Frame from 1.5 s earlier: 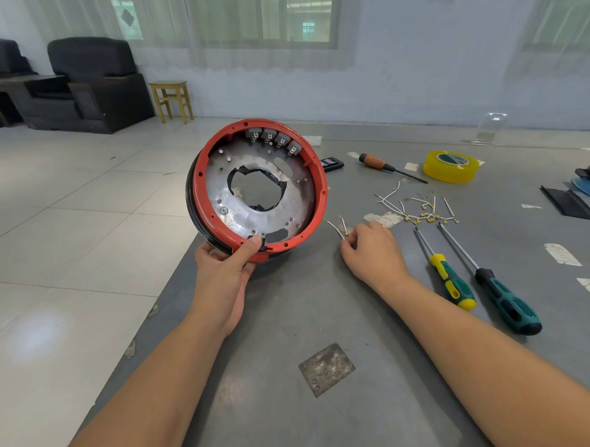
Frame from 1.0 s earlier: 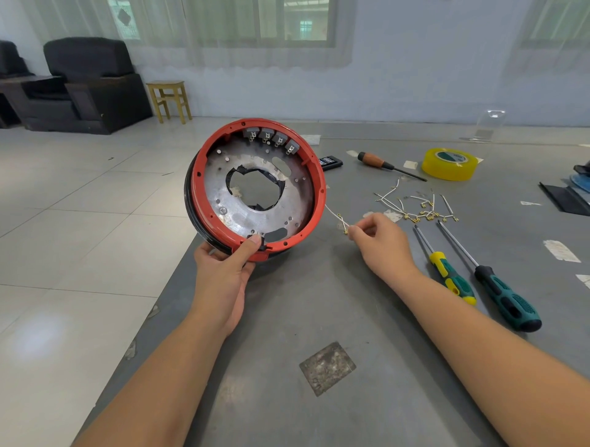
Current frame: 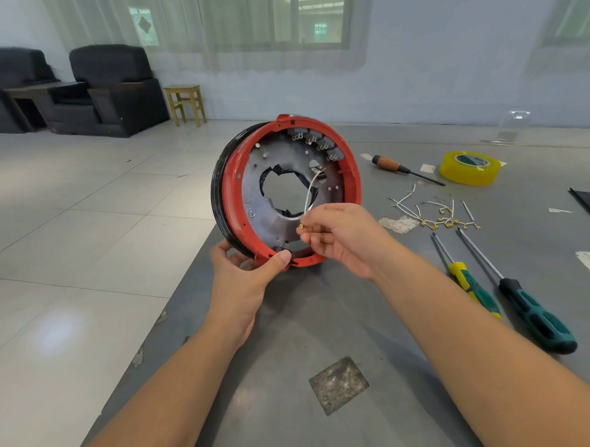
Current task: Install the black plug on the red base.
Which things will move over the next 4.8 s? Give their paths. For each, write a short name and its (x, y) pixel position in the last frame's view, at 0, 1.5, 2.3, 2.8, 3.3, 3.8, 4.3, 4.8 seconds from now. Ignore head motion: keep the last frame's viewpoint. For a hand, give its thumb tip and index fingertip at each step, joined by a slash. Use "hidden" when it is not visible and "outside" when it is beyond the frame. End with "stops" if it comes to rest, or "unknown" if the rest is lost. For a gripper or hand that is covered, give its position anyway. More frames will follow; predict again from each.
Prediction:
round red base with black rim: (286, 191) (300, 193) (300, 193) (300, 193) (297, 193) (292, 193) (280, 191) (273, 193)
longer white wire with brass ends: (308, 195) (294, 207) (296, 207) (294, 207) (292, 209) (265, 206) stops
left hand: (292, 255)/(249, 236) (299, 265)/(253, 232) (298, 264)/(254, 230) (304, 262)/(255, 230) (300, 261)/(251, 227) (290, 254)/(247, 231) (285, 249)/(245, 234) (283, 250)/(241, 237)
right hand: (299, 223)/(302, 225) (289, 238)/(288, 241) (290, 241)/(289, 243) (289, 240)/(289, 244) (287, 242)/(288, 245) (297, 220)/(296, 229) (302, 252)/(300, 246) (306, 253)/(300, 240)

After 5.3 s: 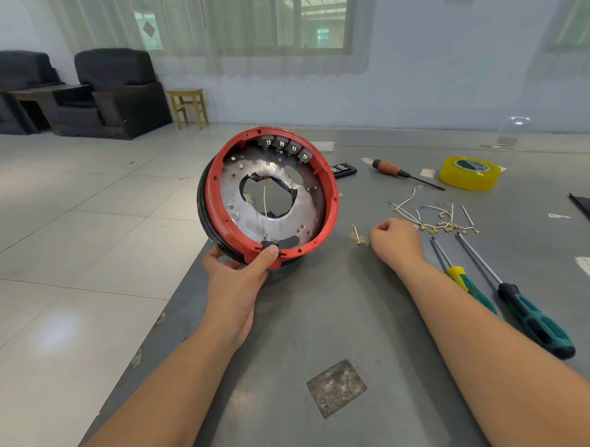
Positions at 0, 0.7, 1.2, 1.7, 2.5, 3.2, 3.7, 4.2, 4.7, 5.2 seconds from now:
round red base with black rim: (267, 196) (268, 197) (267, 197) (268, 197) (285, 196) (290, 195) stops
short white wire with brass ends: (356, 233) (350, 229) (360, 218) (323, 202) (319, 218) (305, 225) (305, 224) (304, 226) (303, 227) (299, 229)
left hand: (276, 251)/(238, 241) (280, 251)/(239, 239) (279, 252)/(238, 240) (284, 253)/(238, 240) (293, 263)/(247, 237) stops
right hand: (376, 234)/(371, 238) (365, 234)/(374, 234) (370, 228)/(368, 226) (316, 213)/(315, 212) (302, 236)/(309, 228) (296, 238)/(297, 242) (296, 239)/(296, 244) (294, 243)/(296, 248) (293, 244)/(296, 248) (289, 247)/(293, 250)

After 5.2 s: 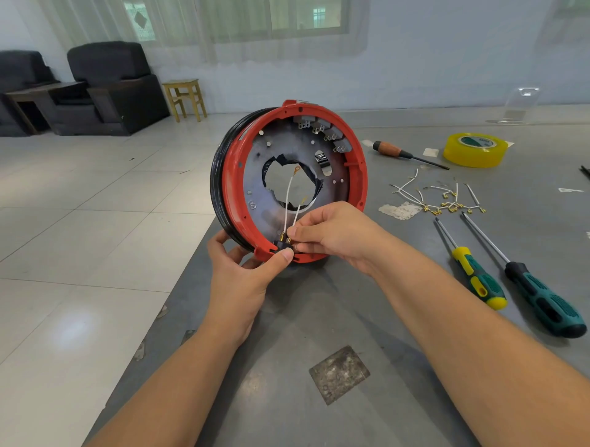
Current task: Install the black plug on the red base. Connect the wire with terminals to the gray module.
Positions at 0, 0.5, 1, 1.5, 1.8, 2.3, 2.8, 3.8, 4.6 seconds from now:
round red base with black rim: (289, 182) (285, 183) (287, 185) (302, 197) (308, 229) (319, 240) stops
short white wire with brass ends: (296, 216) (291, 219) (315, 239) stops
left hand: (291, 255)/(246, 228) (288, 251)/(243, 227) (280, 248)/(249, 229) (292, 246)/(237, 212) (303, 250)/(261, 205) (319, 261)/(274, 220) (352, 261)/(334, 226) (431, 219)/(437, 205) (426, 208)/(422, 208)
right hand: (287, 235)/(291, 237) (292, 218)/(291, 226) (344, 201)/(367, 187) (358, 207)/(358, 210) (365, 211)/(365, 224) (377, 217)/(391, 253) (371, 209)/(381, 245) (474, 209)/(462, 209) (466, 207)/(463, 208)

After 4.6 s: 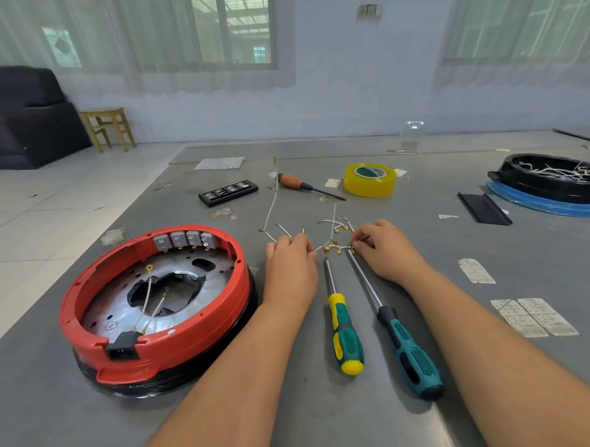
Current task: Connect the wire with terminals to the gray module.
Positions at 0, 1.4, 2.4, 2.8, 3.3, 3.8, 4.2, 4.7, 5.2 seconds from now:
long white wire with multiple terminals: (324, 243) (331, 245) (330, 229) (310, 214) (278, 221) (265, 231) (257, 234) (229, 244) (208, 256)
left hand: (309, 247)/(308, 247) (281, 232)/(289, 231) (257, 211)/(265, 219) (167, 264)/(177, 246) (147, 273)/(157, 258) (133, 279)/(144, 254) (122, 274)/(135, 254) (105, 276)/(115, 268) (116, 273)/(107, 269)
right hand: (353, 242)/(350, 243) (336, 215)/(337, 199) (326, 211)/(324, 215) (290, 188)/(284, 192) (259, 197)/(251, 199) (248, 205)/(237, 206) (238, 214)/(234, 213) (205, 228)/(206, 221) (135, 276)/(137, 271)

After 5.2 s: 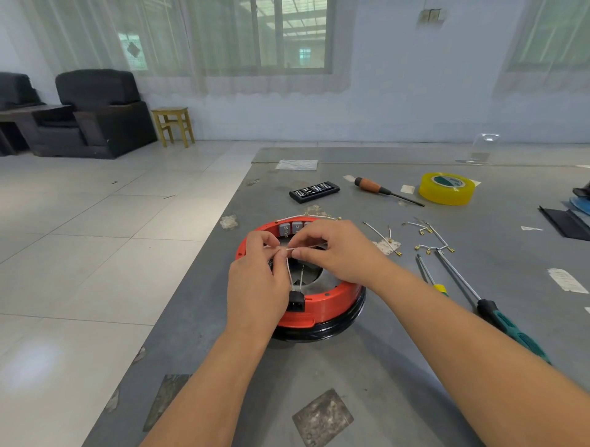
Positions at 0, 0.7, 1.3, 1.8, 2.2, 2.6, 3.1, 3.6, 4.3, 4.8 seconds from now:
long white wire with multiple terminals: (319, 244) (323, 247) (382, 221) (358, 236) (352, 237) (348, 235) stops
left hand: (278, 248)/(276, 244) (250, 277)/(254, 243) (256, 256)/(238, 256) (249, 257)/(256, 265) (250, 253)/(258, 254) (244, 252)/(255, 251) stops
right hand: (292, 252)/(290, 249) (296, 247)/(296, 250) (296, 237)/(294, 240) (280, 263)/(277, 267) (274, 270)/(271, 270) (274, 268)/(270, 269) (275, 269)/(269, 270) (273, 271)/(270, 273) (270, 270)/(271, 276) (268, 272)/(269, 276)

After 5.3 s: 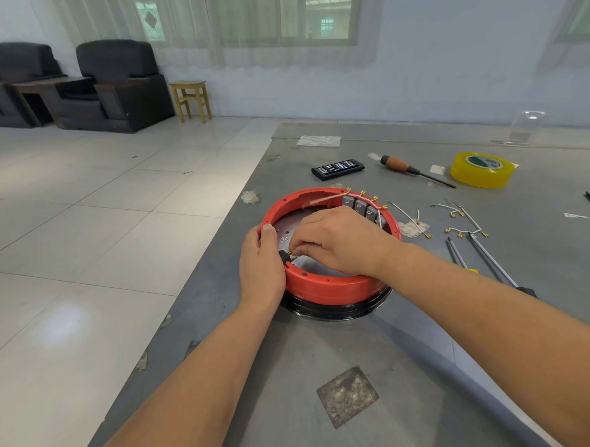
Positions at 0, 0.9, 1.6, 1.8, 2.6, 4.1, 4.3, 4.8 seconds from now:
round red base with black rim: (331, 254) (330, 254) (325, 256) (324, 247) (301, 201) (319, 189) (319, 189) (332, 190)
long white wire with multiple terminals: (379, 212) (380, 213) (381, 245) (381, 245) (381, 245) (315, 259) (315, 256) (317, 246)
left hand: (263, 226)/(276, 230) (265, 227)/(276, 224) (249, 220)/(265, 222) (222, 229)/(234, 227) (302, 236)/(290, 233) (304, 249)/(284, 233) (303, 248)/(284, 233) (309, 252)/(289, 232)
right hand: (295, 247)/(294, 250) (299, 244)/(297, 242) (372, 208)/(356, 218) (377, 209)/(358, 218) (339, 213)/(358, 215) (318, 267)/(320, 256) (317, 263)/(322, 255) (318, 252)/(326, 250)

